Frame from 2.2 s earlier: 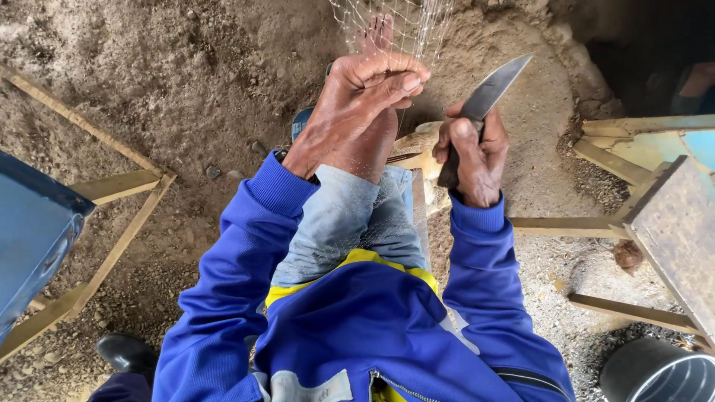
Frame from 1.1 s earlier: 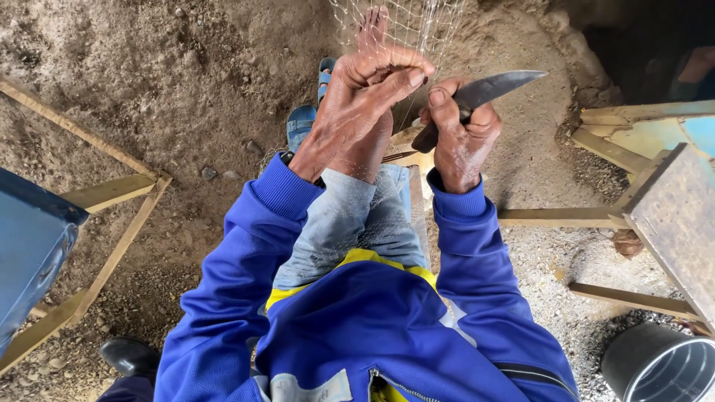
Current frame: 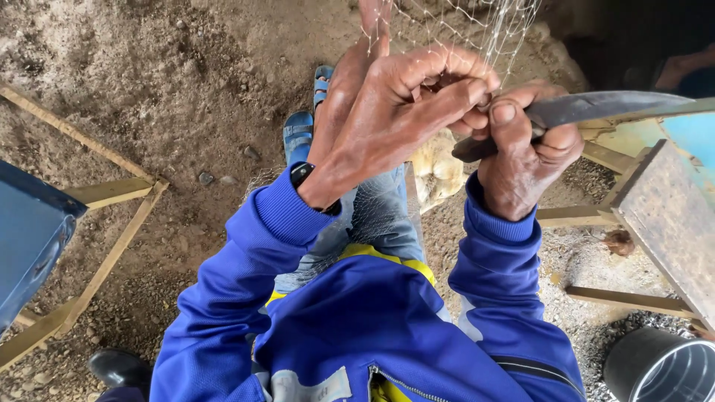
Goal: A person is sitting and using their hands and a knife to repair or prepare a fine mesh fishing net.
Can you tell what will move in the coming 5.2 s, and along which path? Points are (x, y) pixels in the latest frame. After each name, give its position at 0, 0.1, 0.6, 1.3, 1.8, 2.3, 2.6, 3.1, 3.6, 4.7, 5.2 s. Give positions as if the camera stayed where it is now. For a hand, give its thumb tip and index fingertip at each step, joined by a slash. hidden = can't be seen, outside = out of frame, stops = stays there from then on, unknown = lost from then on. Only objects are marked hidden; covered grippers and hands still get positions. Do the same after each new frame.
black-handled knife: (552, 114) (553, 118) (549, 110) (501, 84) (490, 92) (503, 85) (485, 73) (444, 99) (447, 94) (445, 98) (445, 99)
white fine mesh fishing net: (460, 30) (461, 24) outside outside outside outside outside outside outside outside outside
left hand: (483, 89)/(491, 86) (479, 92)/(486, 92) (466, 81)/(478, 76) (411, 45)/(421, 46) (437, 58)/(422, 89) (432, 70)/(421, 91) (418, 62)/(412, 65) (427, 65)/(431, 64) (437, 71)/(441, 67) (434, 75)/(434, 72) (435, 73)/(434, 77)
right hand: (504, 99)/(504, 118) (502, 103)/(504, 123) (498, 96)/(490, 119) (449, 74)/(447, 87) (439, 83)/(440, 100) (447, 78)/(443, 89) (508, 76)/(446, 87) (460, 87)/(438, 98) (460, 87)/(441, 98) (464, 82)/(433, 93) (462, 83)/(428, 108)

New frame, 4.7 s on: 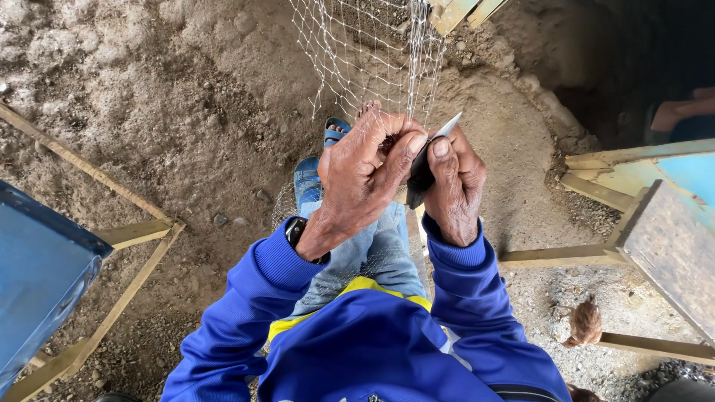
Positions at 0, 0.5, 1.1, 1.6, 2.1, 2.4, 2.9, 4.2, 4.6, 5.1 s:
left hand: (414, 139)/(416, 135) (415, 138)/(416, 140) (414, 137)/(416, 136) (416, 139)/(415, 140) (418, 139)/(414, 154) stops
right hand: (439, 145)/(417, 152) (439, 145)/(414, 163) (440, 144)/(415, 157) (442, 144)/(420, 159) (442, 148)/(424, 158) (441, 147)/(421, 167) (442, 147)/(421, 169) (441, 148)/(421, 166) (441, 148)/(421, 169) (441, 149)/(421, 173)

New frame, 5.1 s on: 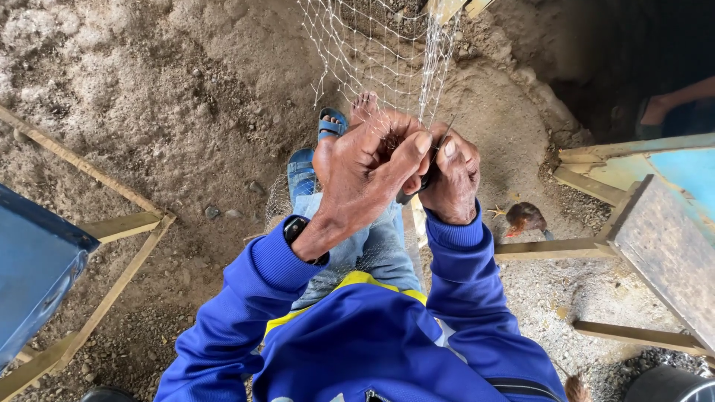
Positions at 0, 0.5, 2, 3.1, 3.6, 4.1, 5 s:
black-handled knife: (433, 159) (432, 172) (467, 147) (463, 144) (422, 161) (432, 145) (423, 151)
white fine mesh fishing net: (385, 56) (387, 55) (391, 41) (381, 48) (369, 44) (378, 46) (376, 50)
left hand: (426, 135)/(420, 150) (423, 136)/(423, 142) (411, 109)/(414, 109) (417, 123)/(405, 143) (408, 118)/(411, 117) (412, 126)/(419, 122) (412, 123)/(413, 133)
right hand: (445, 144)/(422, 168) (444, 160)/(419, 180) (449, 131)/(447, 136) (436, 128)/(438, 131) (419, 139)/(414, 139) (438, 142)/(425, 145) (436, 132)/(415, 148)

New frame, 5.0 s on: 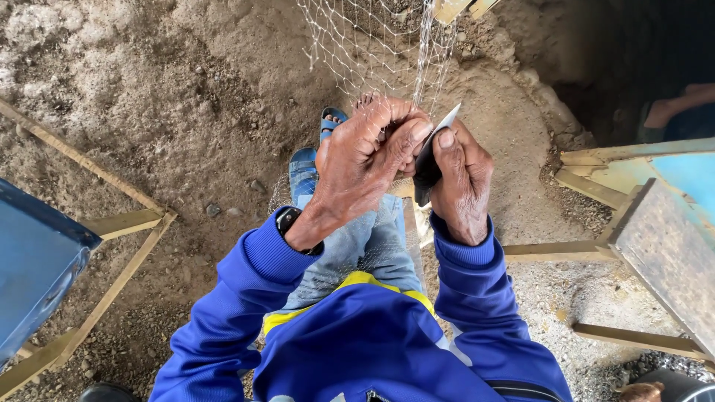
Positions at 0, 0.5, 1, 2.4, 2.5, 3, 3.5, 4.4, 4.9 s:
black-handled knife: (429, 152) (430, 153) (430, 155) (429, 156) (428, 156) (428, 156) (426, 157) (443, 165) (452, 147)
left hand: (419, 124)/(419, 134) (423, 127)/(421, 145) (421, 128)/(416, 151) (419, 131)/(417, 149) (421, 130)/(415, 152) (421, 131)/(416, 152) (419, 131)/(419, 146) (414, 138)/(415, 139) (417, 138)/(422, 143)
right hand: (443, 134)/(420, 149) (442, 136)/(415, 160) (444, 136)/(414, 159) (441, 138)/(414, 161) (441, 139)/(416, 158) (440, 139)/(413, 162) (439, 141)/(413, 164) (462, 145)/(435, 162) (441, 128)/(433, 119)

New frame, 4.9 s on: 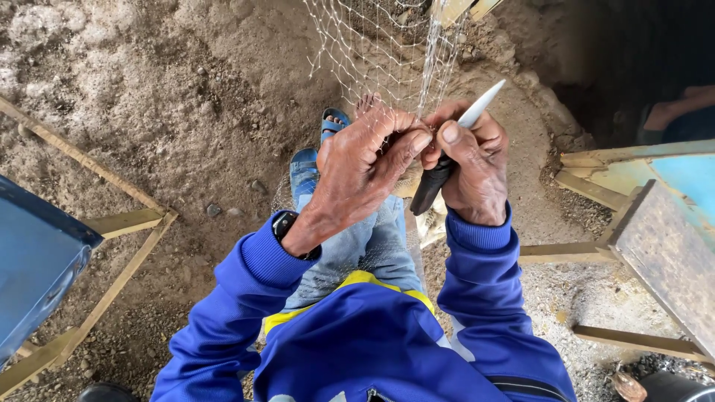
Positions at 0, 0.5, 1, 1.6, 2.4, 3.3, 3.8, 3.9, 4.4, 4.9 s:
black-handled knife: (454, 145) (467, 145) (453, 148) (448, 146) (430, 149) (427, 157) (427, 158) (427, 159) (428, 161) (445, 157)
left hand: (419, 136)/(424, 141) (417, 120)/(427, 109) (421, 117)/(417, 110) (414, 124)/(421, 130) (423, 126)/(429, 128) (422, 128)/(430, 129) (421, 131)/(430, 134) (421, 132)/(429, 133) (423, 132)/(426, 148) (417, 137)/(428, 143)
right hand: (443, 126)/(434, 118) (450, 126)/(450, 133) (432, 132)/(435, 143) (429, 134)/(432, 135) (433, 151)/(427, 150) (441, 140)/(417, 157) (441, 141)/(417, 160) (442, 141)/(417, 161) (441, 145)/(417, 164) (454, 144)/(442, 144)

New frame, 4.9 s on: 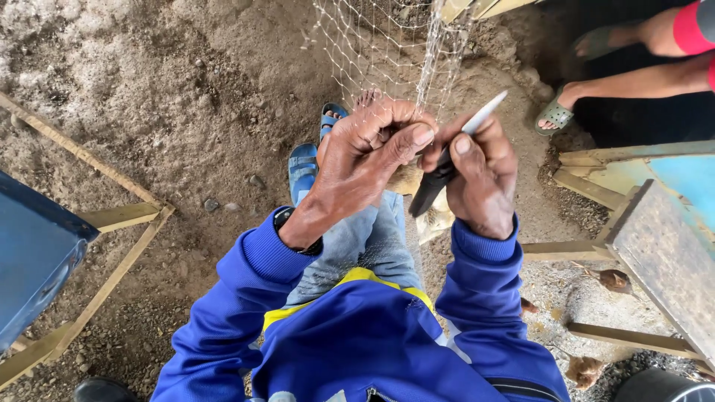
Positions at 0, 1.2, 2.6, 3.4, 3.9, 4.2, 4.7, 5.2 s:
black-handled knife: (451, 153) (471, 153) (443, 152) (437, 153) (437, 153) (438, 155) (443, 189) (458, 151)
left hand: (427, 132)/(436, 138) (437, 119)/(446, 122) (435, 120)/(439, 120) (431, 120)/(438, 121) (430, 124)/(438, 124) (431, 129)/(439, 125) (425, 133)/(429, 135) (430, 133)/(437, 154)
right hand: (461, 140)/(448, 140) (453, 134)/(449, 143) (457, 139)/(435, 131) (449, 132)/(426, 141) (452, 134)/(427, 155) (453, 137)/(428, 158) (461, 176)/(448, 181) (469, 119)/(452, 112)

